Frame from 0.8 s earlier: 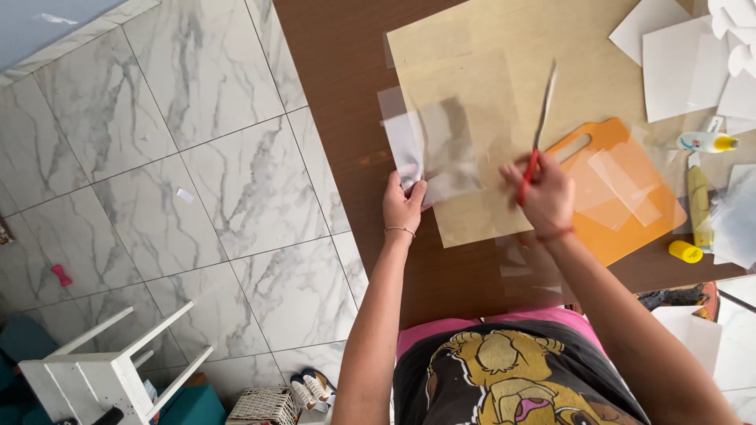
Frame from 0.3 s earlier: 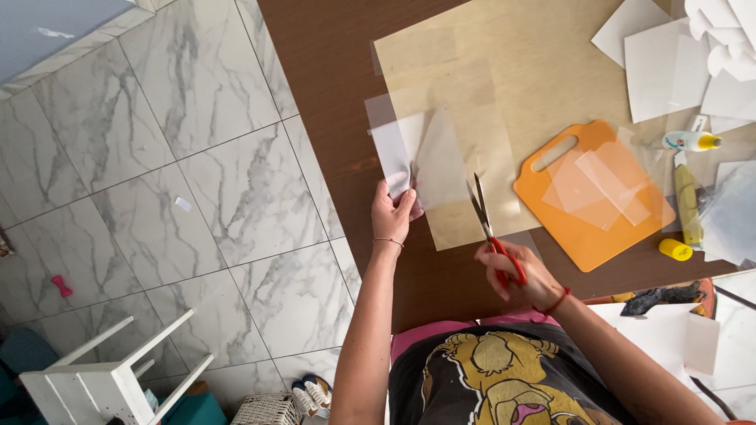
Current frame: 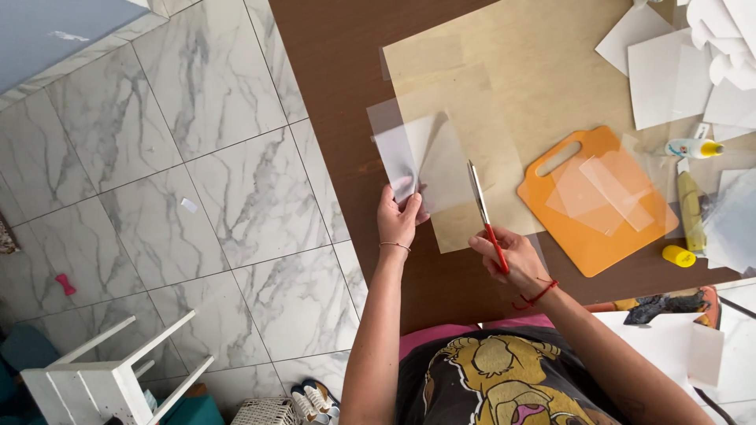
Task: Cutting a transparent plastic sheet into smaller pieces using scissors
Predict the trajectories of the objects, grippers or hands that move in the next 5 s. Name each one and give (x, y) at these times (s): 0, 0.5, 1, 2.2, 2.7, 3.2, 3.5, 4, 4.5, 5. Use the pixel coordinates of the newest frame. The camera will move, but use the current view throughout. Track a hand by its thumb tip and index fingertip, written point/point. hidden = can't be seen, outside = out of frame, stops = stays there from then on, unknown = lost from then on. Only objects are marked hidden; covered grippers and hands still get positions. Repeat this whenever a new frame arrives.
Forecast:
red-handled scissors: (487, 223) (488, 223) (483, 209) (486, 181) (491, 174) (552, 213) (542, 219) (542, 227) (523, 225) (511, 225)
transparent plastic sheet: (439, 148) (438, 145) (437, 144) (449, 161) (455, 180) (437, 227) (447, 234) (450, 237) (459, 253) (464, 264)
left hand: (418, 194)/(409, 186) (416, 196)/(408, 192) (416, 192)/(408, 188) (420, 201)/(413, 189) (429, 218)/(421, 198) (394, 243)/(404, 225) (402, 248)/(412, 231) (407, 249)/(415, 234) (421, 261)/(429, 245) (425, 271)/(439, 255)
right hand: (469, 242)/(474, 247) (473, 246)/(478, 244) (467, 232)/(471, 228) (477, 212)/(475, 200) (471, 198)/(474, 188) (550, 249)/(540, 240) (547, 258)/(539, 242) (544, 259)/(540, 245) (529, 253)/(524, 244) (526, 253)/(513, 242)

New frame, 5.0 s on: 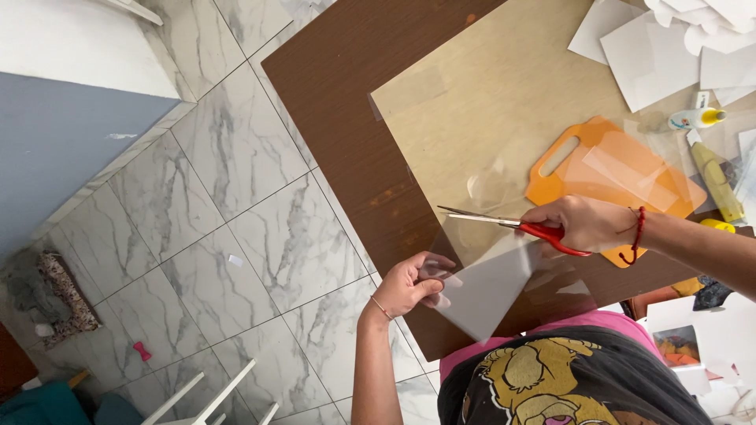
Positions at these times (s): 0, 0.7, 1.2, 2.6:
red-handled scissors: (520, 226) (570, 252) (576, 272) outside
transparent plastic sheet: (478, 272) (466, 335) (482, 348) outside
left hand: (443, 285)/(453, 268) (418, 329)/(447, 323) (431, 342)/(460, 338) (541, 299)/(520, 286)
right hand: (540, 250)/(525, 242) (598, 290)/(586, 257) (601, 309)/(627, 277) outside

